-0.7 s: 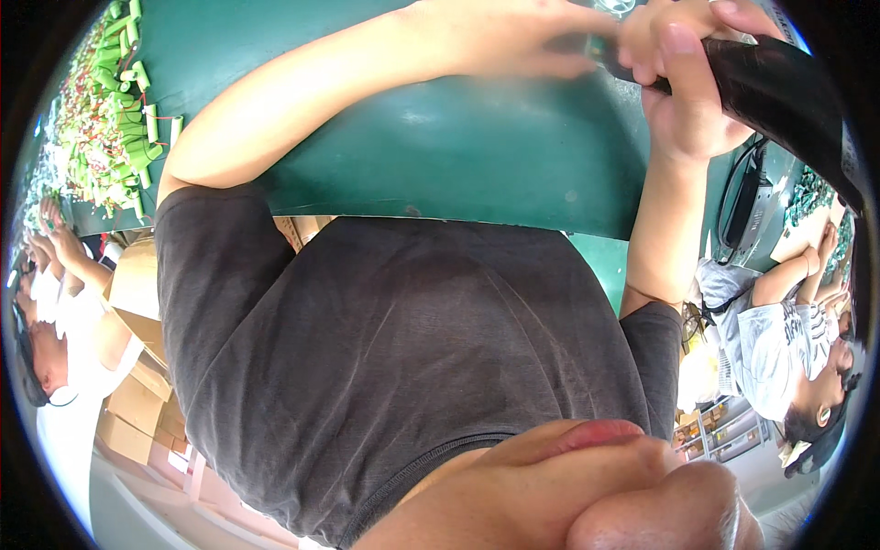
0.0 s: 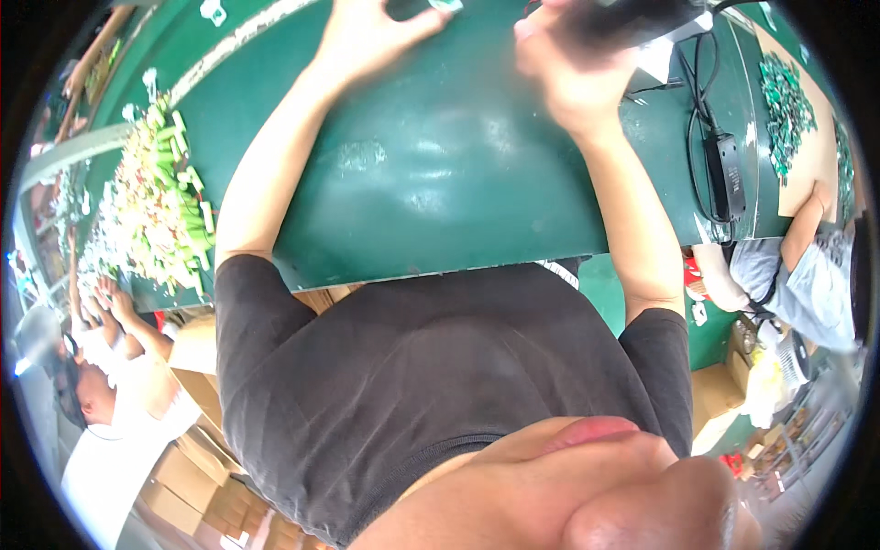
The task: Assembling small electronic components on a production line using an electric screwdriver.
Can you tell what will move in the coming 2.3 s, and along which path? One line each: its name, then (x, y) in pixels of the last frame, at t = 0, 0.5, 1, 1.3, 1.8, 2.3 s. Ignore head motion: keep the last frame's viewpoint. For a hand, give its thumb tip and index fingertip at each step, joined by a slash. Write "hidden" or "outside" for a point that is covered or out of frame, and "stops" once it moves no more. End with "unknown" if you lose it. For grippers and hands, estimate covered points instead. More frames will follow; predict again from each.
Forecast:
black electric screwdriver: (626, 21) (624, 24) (665, 46) (698, 52) (693, 49) (684, 48)
left hand: (447, 13)/outside outside (573, 269)/(618, 236) (571, 301)/(609, 277) (578, 310)/(620, 283) (531, 248)/(575, 215)
right hand: (523, 29)/outside (518, 44)/(540, 21) (518, 50)/(555, 19) (526, 53)/(560, 21) (536, 44)/(570, 19) (532, 46)/(564, 16)

